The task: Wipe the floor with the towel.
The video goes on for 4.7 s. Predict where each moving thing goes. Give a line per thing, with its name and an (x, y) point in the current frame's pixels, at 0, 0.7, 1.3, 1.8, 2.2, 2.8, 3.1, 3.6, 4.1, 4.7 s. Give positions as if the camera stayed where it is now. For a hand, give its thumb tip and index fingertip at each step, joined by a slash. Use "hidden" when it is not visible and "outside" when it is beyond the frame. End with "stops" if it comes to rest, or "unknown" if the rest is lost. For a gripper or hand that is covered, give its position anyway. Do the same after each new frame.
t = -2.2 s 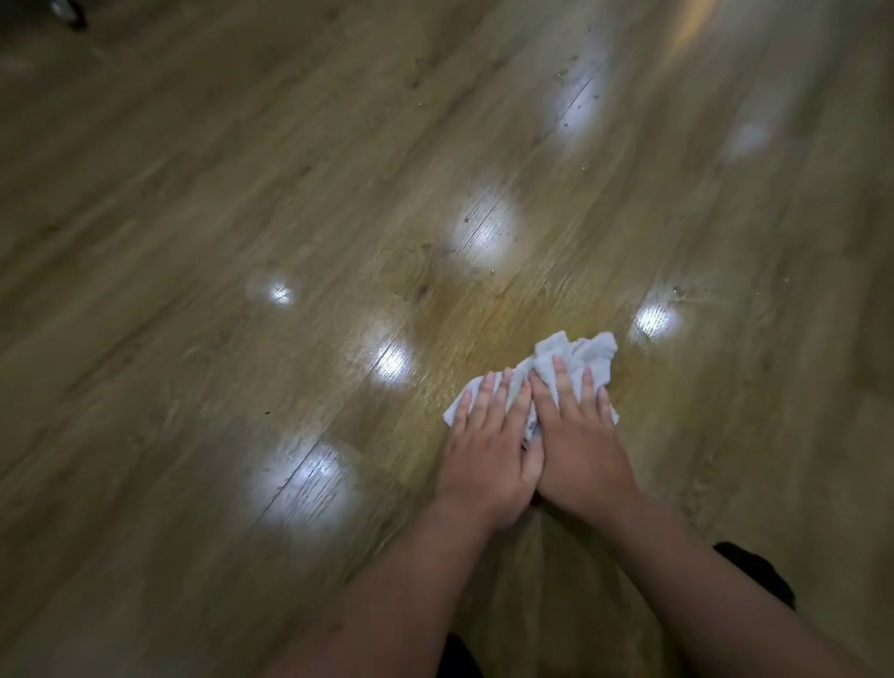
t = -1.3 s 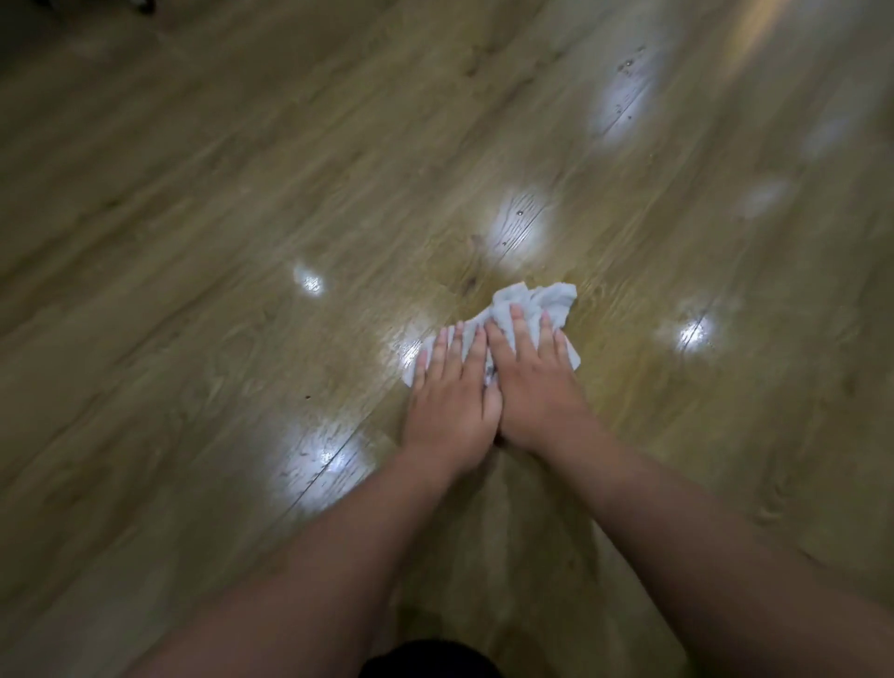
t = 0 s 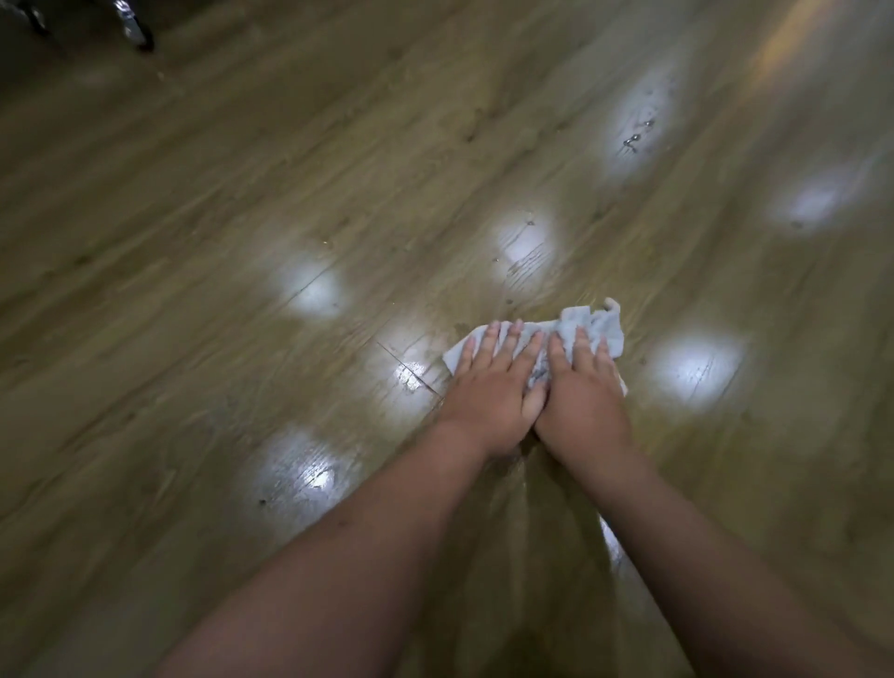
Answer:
white towel: (539, 348) (572, 305) (683, 405) (853, 480) (794, 491) outside outside (765, 516) (735, 383) (576, 328)
left hand: (538, 378)/(535, 332) (587, 344)/(582, 298) (683, 445)/(675, 390) (844, 521)/(863, 465) (786, 536)/(775, 470) outside outside (746, 568)/(745, 501) (733, 433)/(735, 375) (575, 361)/(563, 312)
right hand: (532, 378)/(556, 329) (573, 348)/(600, 298) (667, 439)/(694, 390) (822, 508)/(892, 478) (768, 527)/(807, 479) outside outside (740, 561)/(758, 507) (723, 428)/(751, 383) (572, 361)/(585, 311)

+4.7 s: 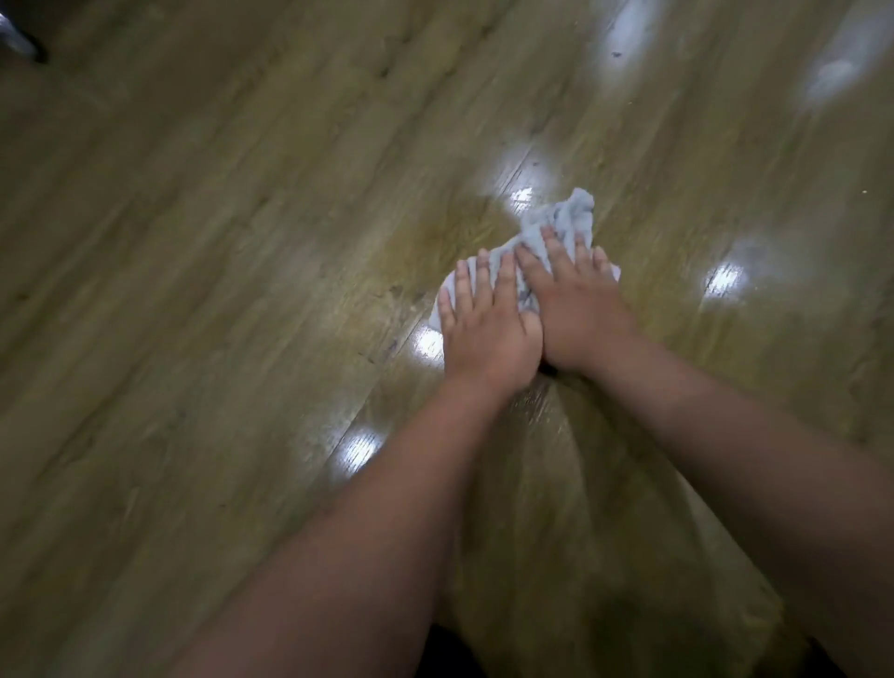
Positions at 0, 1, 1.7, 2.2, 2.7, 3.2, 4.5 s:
white towel: (521, 264) (438, 248) (323, 285) (285, 317) (304, 269) (296, 195) (150, 211)
left hand: (523, 302)/(504, 249) (447, 298)/(426, 248) (331, 321)/(313, 278) (304, 342)/(267, 315) (311, 300)/(293, 268) (310, 218)/(285, 194) (164, 221)/(134, 210)
right hand: (522, 302)/(531, 244) (448, 302)/(450, 242) (335, 318)/(330, 266) (296, 342)/(272, 297) (315, 303)/(304, 258) (316, 226)/(302, 189) (174, 234)/(153, 192)

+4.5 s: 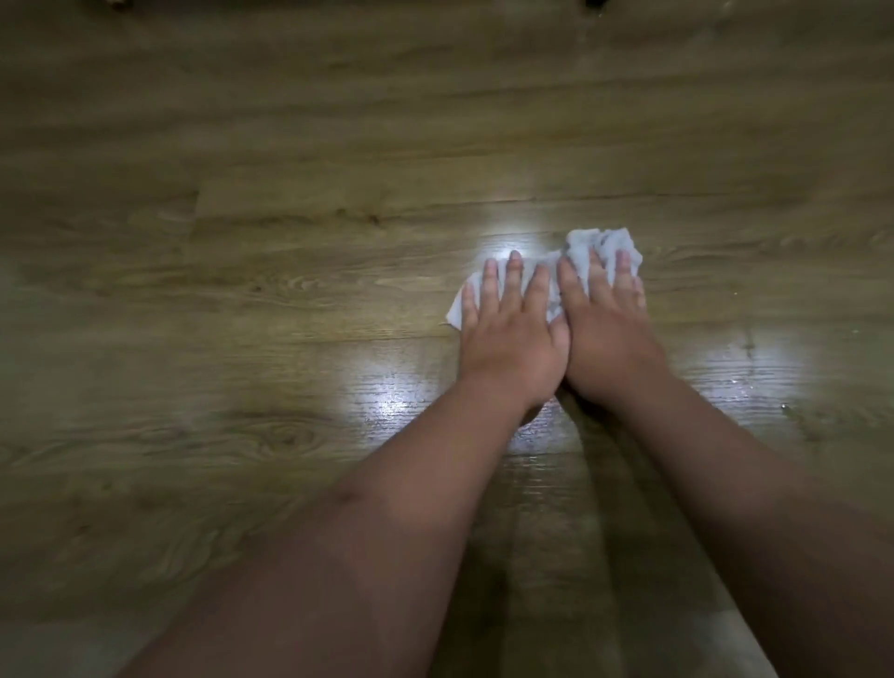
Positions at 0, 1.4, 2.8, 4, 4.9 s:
white towel: (550, 280) (466, 278) (391, 231) (365, 120) (515, 275)
left hand: (556, 311)/(539, 261) (461, 303)/(451, 256) (384, 267)/(379, 230) (367, 145)/(349, 118) (518, 312)/(496, 268)
right hand: (544, 319)/(570, 259) (461, 311)/(477, 256) (391, 268)/(393, 221) (367, 145)/(373, 106) (520, 312)/(525, 257)

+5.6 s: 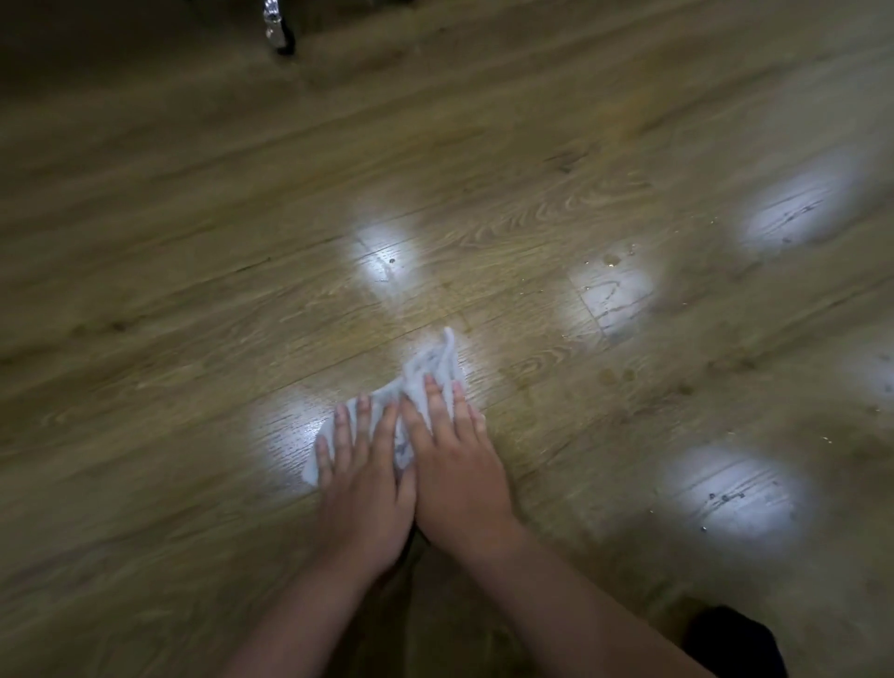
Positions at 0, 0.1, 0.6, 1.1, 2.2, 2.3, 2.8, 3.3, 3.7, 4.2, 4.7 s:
white towel: (395, 411) (399, 404) (425, 197) (526, 366) (603, 297) (619, 327) (694, 489) (742, 321) (758, 384) (785, 677) outside
left hand: (402, 452)/(386, 397) (415, 438)/(394, 384) (444, 215)/(424, 188) (525, 412)/(524, 358) (599, 326)/(602, 281) (617, 369)/(618, 319) (672, 533)/(680, 465) (725, 343)/(736, 303) (733, 419)/(743, 373) outside/(765, 652) (871, 599)/(875, 538)
right hand: (403, 454)/(409, 395) (409, 438)/(415, 380) (433, 233)/(437, 182) (522, 415)/(545, 357) (598, 329)/(624, 285) (612, 370)/(641, 326) (669, 530)/(714, 482) (725, 363)/(765, 314) (747, 431)/(778, 388) outside (887, 616)/outside

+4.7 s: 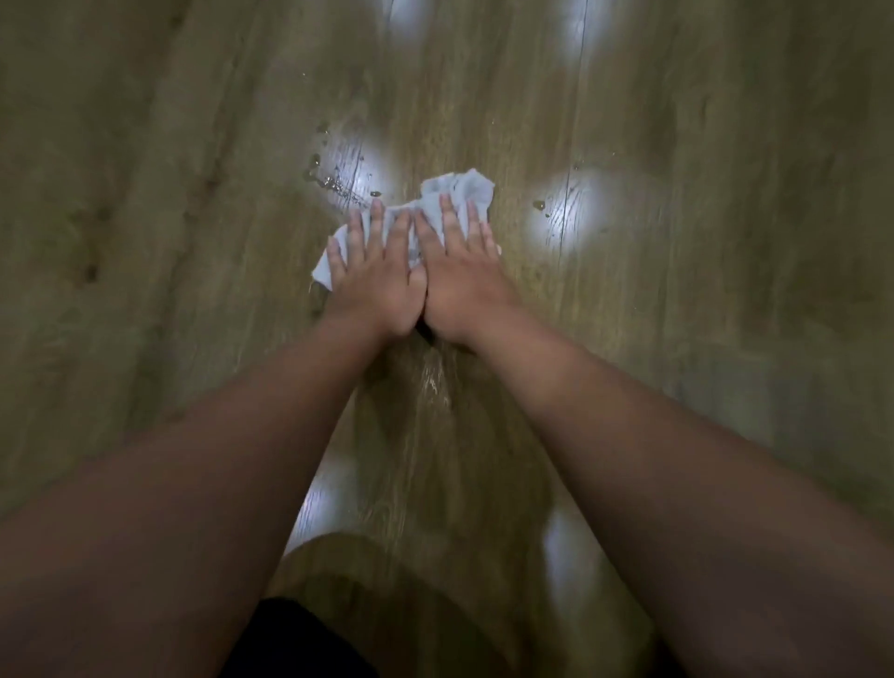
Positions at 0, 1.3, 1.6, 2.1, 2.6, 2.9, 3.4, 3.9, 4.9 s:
white towel: (411, 231) (674, 337) (798, 415) (720, 388) outside (799, 394) (798, 287) (676, 303) (643, 260)
left hand: (413, 261)/(396, 216) (693, 387)/(679, 318) (781, 459)/(796, 400) (731, 443)/(714, 371) outside (779, 426)/(790, 375) (785, 329)/(795, 276) (662, 338)/(670, 282) (636, 294)/(646, 236)
right hand: (418, 264)/(424, 208) (680, 391)/(703, 326) (766, 453)/(820, 413) (729, 435)/(731, 375) outside (771, 423)/(819, 384) (768, 328)/(820, 284) (652, 338)/(695, 283) (630, 293)/(663, 239)

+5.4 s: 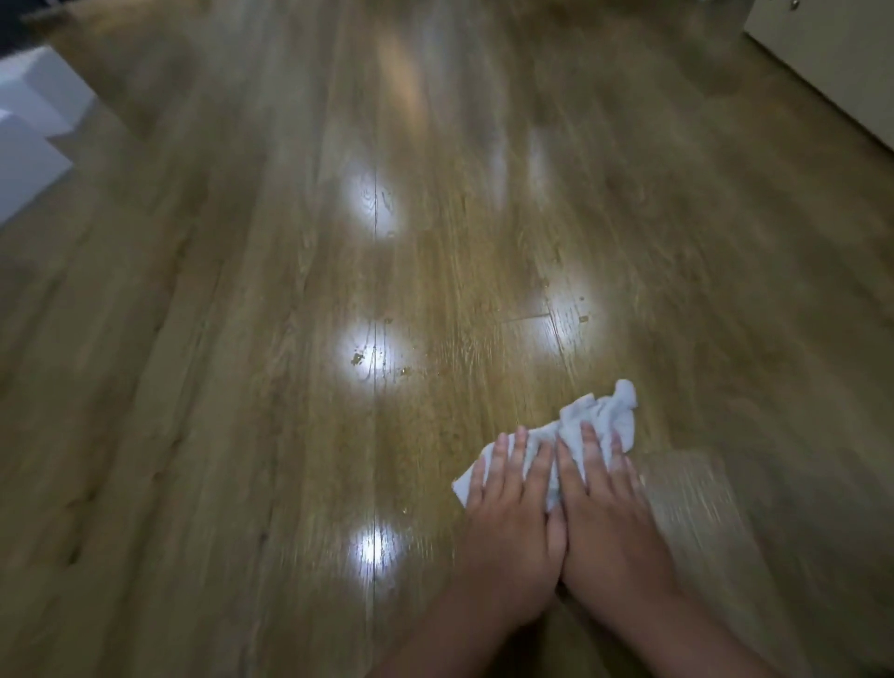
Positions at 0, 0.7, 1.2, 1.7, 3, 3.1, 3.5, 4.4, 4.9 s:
white towel: (553, 447) (583, 397) (444, 372) (520, 395) (617, 324) (647, 284) (801, 325) outside (617, 379)
left hand: (544, 497)/(537, 435) (592, 441)/(576, 384) (459, 389)/(443, 352) (528, 430)/(512, 377) (637, 343)/(615, 306) (658, 307)/(638, 273) (811, 356)/(793, 312) outside (624, 417)/(605, 366)
right hand: (545, 501)/(553, 435) (580, 447)/(590, 386) (464, 400)/(457, 346) (524, 445)/(526, 378) (634, 344)/(629, 303) (662, 308)/(656, 271) (807, 355)/(818, 313) outside (625, 418)/(629, 363)

